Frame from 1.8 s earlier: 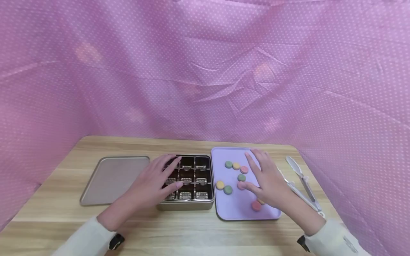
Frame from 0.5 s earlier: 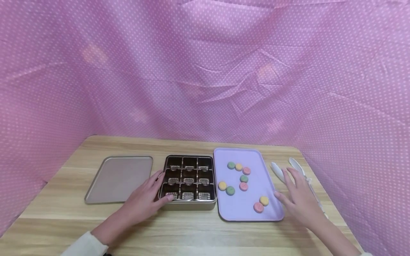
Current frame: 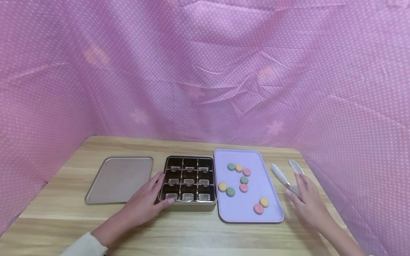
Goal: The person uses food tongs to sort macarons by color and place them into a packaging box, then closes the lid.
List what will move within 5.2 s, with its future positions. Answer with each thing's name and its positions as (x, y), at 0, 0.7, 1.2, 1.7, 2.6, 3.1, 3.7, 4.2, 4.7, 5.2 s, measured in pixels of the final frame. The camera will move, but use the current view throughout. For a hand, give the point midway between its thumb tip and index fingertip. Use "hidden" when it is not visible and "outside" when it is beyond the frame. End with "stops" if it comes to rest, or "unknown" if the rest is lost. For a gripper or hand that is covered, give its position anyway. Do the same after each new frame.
white food tongs: (299, 186) (300, 185) (301, 186) (301, 186) (302, 184) (302, 184) (302, 184) (303, 183) (299, 183) (289, 183)
right hand: (289, 179) (298, 185) (301, 190) (301, 193) (300, 192) (300, 193) (301, 193) (303, 192) (302, 191) (291, 189)

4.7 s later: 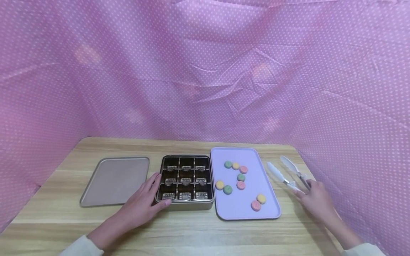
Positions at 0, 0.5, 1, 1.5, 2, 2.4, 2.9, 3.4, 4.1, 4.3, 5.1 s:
white food tongs: (295, 180) (285, 181) (278, 183) (275, 184) (274, 185) (272, 183) (271, 183) (272, 182) (263, 181) (260, 182) (226, 190)
pink macaron: (243, 169) (243, 169) (243, 169) (243, 169) (243, 169) (243, 169) (243, 169) (244, 167) (233, 165) (227, 165) (192, 178)
right hand: (298, 186) (287, 185) (280, 187) (278, 189) (276, 188) (274, 187) (273, 187) (274, 186) (266, 185) (261, 185) (230, 192)

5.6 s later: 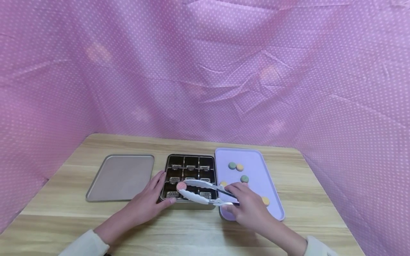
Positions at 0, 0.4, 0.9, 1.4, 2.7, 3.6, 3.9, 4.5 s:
white food tongs: (217, 195) (213, 195) (209, 194) (211, 192) (239, 194) (266, 201) (274, 204) (277, 202)
pink macaron: (181, 186) (177, 187) (172, 188) (171, 197) stops
right hand: (221, 198) (216, 196) (211, 195) (213, 194) (242, 196) (268, 204) (275, 206) (279, 206)

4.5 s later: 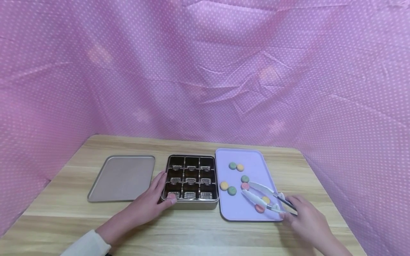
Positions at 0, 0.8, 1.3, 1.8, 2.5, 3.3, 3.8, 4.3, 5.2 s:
white food tongs: (277, 202) (275, 200) (275, 200) (271, 198) (262, 191) (237, 183) (220, 182) (209, 179) (204, 177)
pink macaron: (245, 186) (244, 187) (244, 187) (240, 184) (230, 177) (205, 172) (189, 173) (178, 172) (173, 179)
right hand: (279, 206) (278, 203) (278, 203) (273, 201) (263, 194) (240, 186) (223, 184) (212, 181) (207, 179)

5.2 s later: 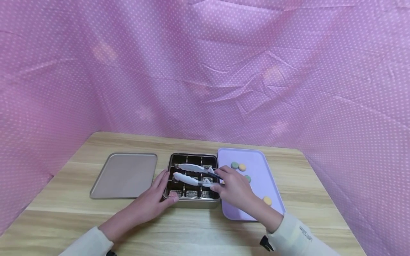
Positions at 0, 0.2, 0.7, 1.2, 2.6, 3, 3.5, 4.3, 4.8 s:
white food tongs: (207, 176) (206, 176) (211, 178) (221, 179) (262, 196) (275, 204) (289, 212) (299, 215) (300, 214)
right hand: (210, 179) (210, 179) (214, 179) (224, 182) (265, 199) (277, 206) (290, 215) (303, 216) (303, 216)

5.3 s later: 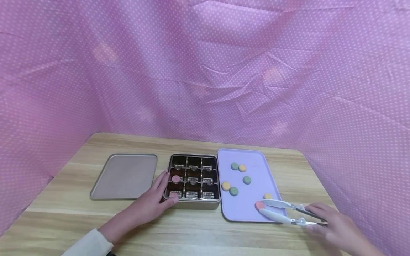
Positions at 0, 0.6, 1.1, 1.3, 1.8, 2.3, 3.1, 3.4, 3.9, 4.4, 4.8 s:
white food tongs: (299, 215) (297, 214) (289, 208) (283, 206) (272, 197) (255, 191) (229, 180) (223, 176) (214, 171) (209, 169) (209, 168)
pink macaron: (259, 206) (258, 204) (250, 196) (245, 193) (237, 182) (219, 176) (198, 169) (192, 165) (185, 161) (181, 160) (178, 166)
right hand: (301, 217) (300, 216) (291, 209) (285, 207) (276, 200) (257, 193) (232, 182) (226, 178) (216, 172) (211, 170) (211, 169)

